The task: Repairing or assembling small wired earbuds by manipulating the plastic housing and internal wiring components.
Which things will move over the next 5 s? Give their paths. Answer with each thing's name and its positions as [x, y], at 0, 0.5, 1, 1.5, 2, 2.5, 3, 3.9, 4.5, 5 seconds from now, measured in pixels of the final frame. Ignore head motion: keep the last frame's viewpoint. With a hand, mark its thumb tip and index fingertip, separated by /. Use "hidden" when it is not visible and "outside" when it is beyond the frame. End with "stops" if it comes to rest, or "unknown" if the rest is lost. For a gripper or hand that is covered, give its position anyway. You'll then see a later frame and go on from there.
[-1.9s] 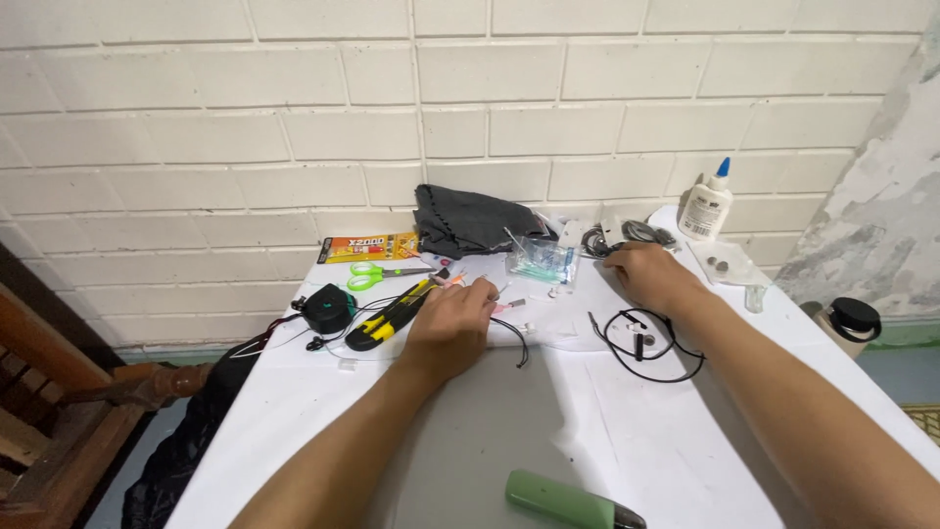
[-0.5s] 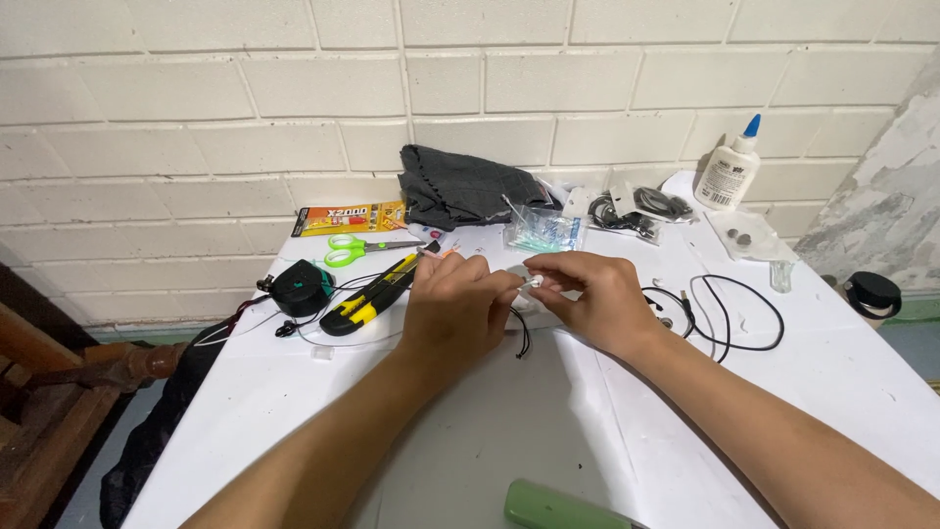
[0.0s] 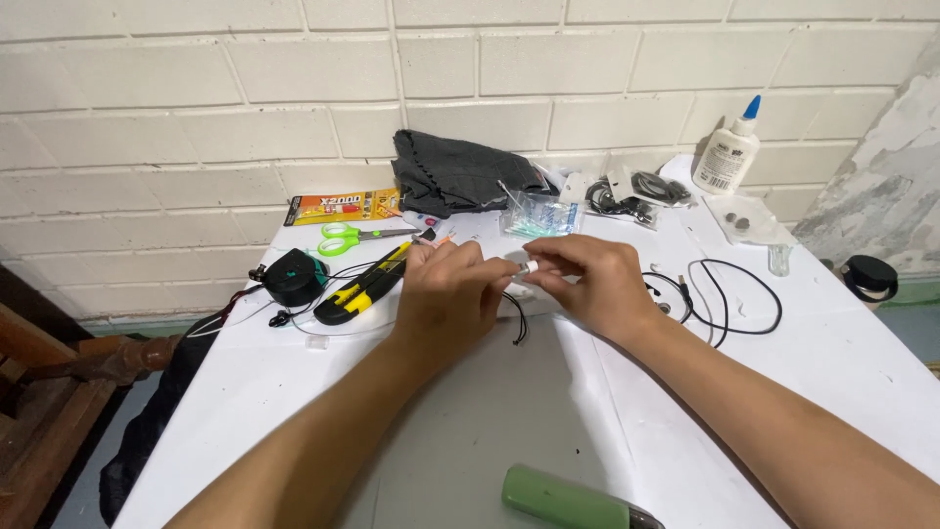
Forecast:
white earbud housing: [530, 267] [533, 274] [530, 279] [532, 276] [535, 276] [531, 295] stops
clear bag of cotton swabs: [539, 216] [539, 216] [539, 216] [539, 216] [539, 216] [539, 216] [533, 219] [532, 232] [535, 246] [535, 247]
left hand: [499, 264]/[507, 274] [502, 271]/[508, 279] [506, 266]/[501, 283] [508, 265]/[510, 271] [529, 283]/[525, 258] [562, 459]/[561, 451] [591, 410]/[607, 402] [500, 207]/[497, 212] unknown
right hand: [533, 275]/[528, 247] [532, 290]/[529, 270] [531, 296]/[527, 268] [531, 291]/[528, 271] [537, 287]/[529, 269] [527, 308]/[524, 285] [530, 240]/[527, 210] [542, 241]/[530, 225] [523, 256]/[534, 235] [537, 276]/[524, 267]

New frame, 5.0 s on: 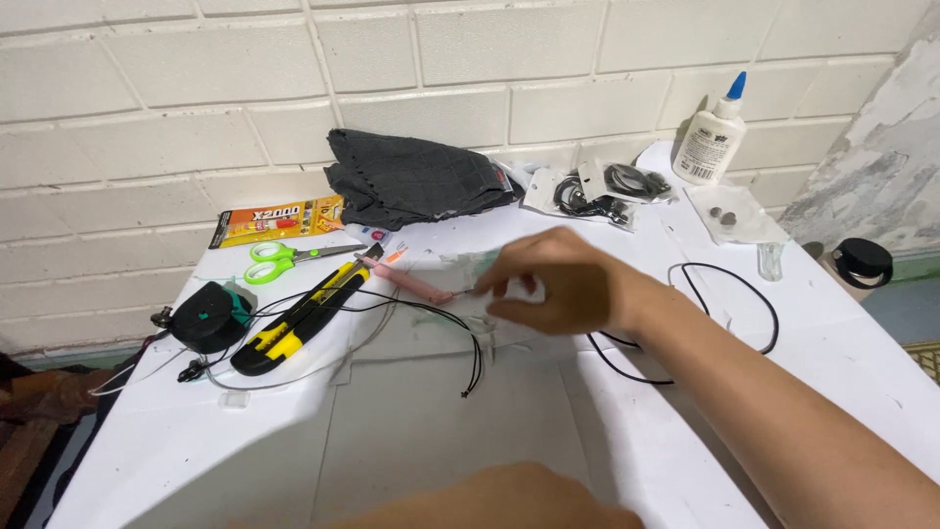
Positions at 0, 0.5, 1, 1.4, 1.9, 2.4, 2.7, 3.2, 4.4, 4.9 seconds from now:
white earbud housing: [482, 326] [482, 326] [482, 326] [482, 326] [478, 321] [482, 285] [485, 281] [488, 265] stops
clear bag of cotton swabs: [488, 272] [501, 267] [509, 272] [475, 270] [466, 252] stops
cotton swab: hidden hidden hidden [433, 225] [427, 226] [433, 238] [453, 264] [461, 269] stops
left hand: outside [506, 523]/[538, 484] [462, 341]/[471, 332] [431, 215]/[434, 205] [437, 236]/[431, 220] [447, 242]/[449, 233] [474, 271]/[477, 265] [464, 268]/[476, 267] [462, 256]/[463, 256] [468, 265]/[461, 261]
right hand: [491, 307]/[476, 296] [515, 277]/[506, 247] [504, 290]/[496, 267] [498, 282]/[480, 255] [481, 342]/[474, 320] [490, 299]/[478, 290] [484, 300]/[477, 288] [491, 281]/[483, 265] [491, 273]/[480, 259] [492, 272]/[485, 261]

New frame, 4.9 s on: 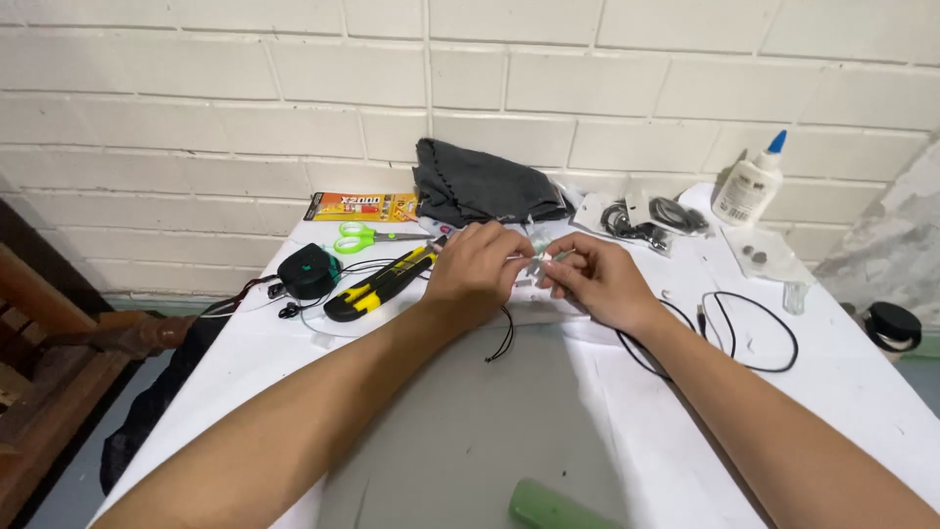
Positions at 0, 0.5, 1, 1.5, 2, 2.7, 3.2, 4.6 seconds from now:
white earbud housing: [545, 259] [541, 254] [543, 256] [541, 260] [542, 258] [540, 260] [542, 255] [634, 207]
cotton swab: [524, 257] [530, 251] [525, 253] [528, 259] [530, 258] [530, 258] [531, 258] [527, 229]
left hand: [529, 256]/[524, 252] [530, 244]/[528, 248] [521, 248]/[528, 249] [519, 253]/[526, 255] [519, 253]/[527, 257] [520, 252]/[520, 258] [519, 253]/[520, 257] [513, 234]/[518, 231]
right hand: [547, 267]/[541, 257] [545, 266]/[539, 254] [545, 271]/[544, 254] [545, 276]/[542, 261] [547, 272]/[541, 258] [549, 271]/[539, 257] [549, 266]/[539, 246] [640, 193]/[641, 189]

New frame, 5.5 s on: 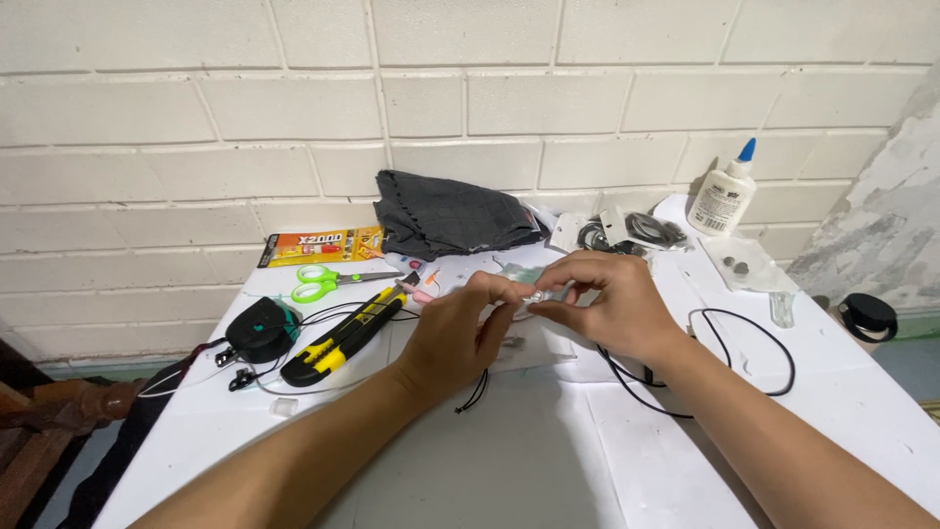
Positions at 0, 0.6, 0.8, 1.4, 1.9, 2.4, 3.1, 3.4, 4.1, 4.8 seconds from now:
white earbud housing: [535, 298] [538, 297] [537, 297] [537, 299] [530, 306] [599, 279] [684, 247] [736, 195] [705, 178] hidden
left hand: [516, 304]/[513, 300] [508, 298]/[517, 301] [512, 301]/[518, 300] [508, 305]/[515, 304] [511, 306]/[513, 305] [501, 294]/[512, 294] [501, 352]/[528, 338] [621, 338]/[622, 343] [583, 244]/[592, 220] [562, 333]/[579, 327]
right hand: [537, 308]/[534, 286] [543, 307]/[532, 291] [542, 307]/[532, 292] [544, 309]/[536, 295] [535, 314]/[517, 302] [535, 302]/[521, 299] [686, 261]/[682, 244] [720, 207]/[733, 193] [698, 188]/[699, 168] [663, 324]/[646, 307]

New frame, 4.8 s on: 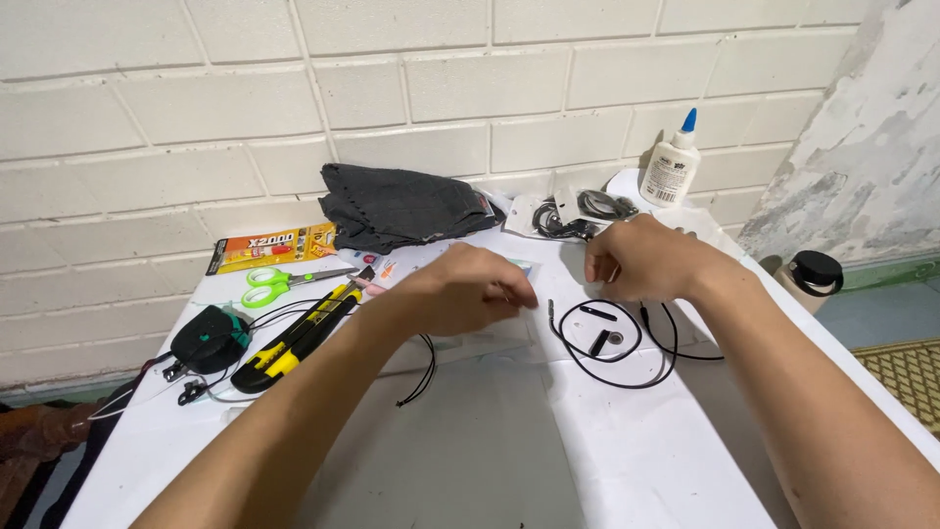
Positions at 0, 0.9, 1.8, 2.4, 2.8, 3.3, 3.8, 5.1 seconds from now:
white earbud housing: hidden [543, 217] [533, 223] [527, 233] [534, 242] [541, 263] [530, 275] [547, 259]
small white earbud cap: hidden [527, 233] [522, 226] [519, 231] [528, 240] [533, 256] [522, 268] [513, 246]
left hand: [515, 314]/[531, 306] [535, 248]/[528, 225] [506, 235]/[515, 219] [513, 236]/[521, 218] [520, 241]/[533, 230] [532, 266]/[531, 231] [521, 282]/[525, 248] [506, 252]/[503, 192]
right hand: [613, 297]/[597, 281] [543, 230]/[545, 209] [537, 238]/[541, 218] [527, 248]/[533, 224] [538, 250]/[541, 231] [544, 279]/[548, 257] [529, 292]/[543, 244] [552, 280]/[558, 256]

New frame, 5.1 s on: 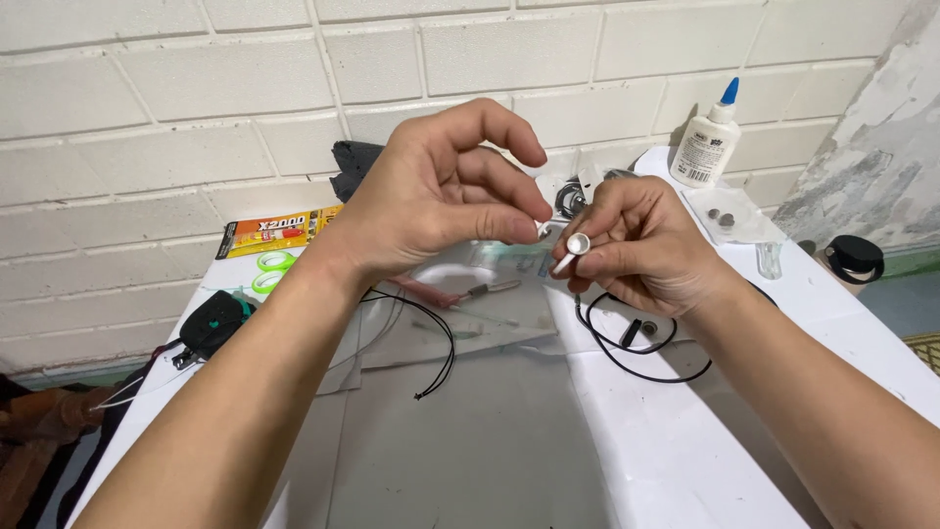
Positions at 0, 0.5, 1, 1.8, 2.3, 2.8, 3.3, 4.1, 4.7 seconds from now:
white earbud housing: [577, 244] [563, 250] [560, 259] [529, 270] [525, 271] [521, 267] [526, 260] [522, 263] [518, 265]
small white earbud cap: [542, 229] [553, 244] [551, 255] hidden hidden hidden [525, 251] [520, 255] [518, 258]
left hand: [536, 236]/[533, 166] [553, 258]/[555, 202] [554, 265]/[543, 224] [523, 263]/[528, 213] [512, 269]/[514, 197] [515, 261]/[512, 189] [502, 239]/[511, 208] [516, 271]/[512, 234] [501, 272]/[512, 229]
right hand: [583, 267]/[591, 241] [565, 269]/[570, 249] [559, 280]/[569, 262] [523, 307]/[551, 253] [524, 302]/[523, 261] [515, 300]/[515, 255] [514, 279]/[521, 243] [510, 285]/[518, 248] [510, 280]/[513, 250]

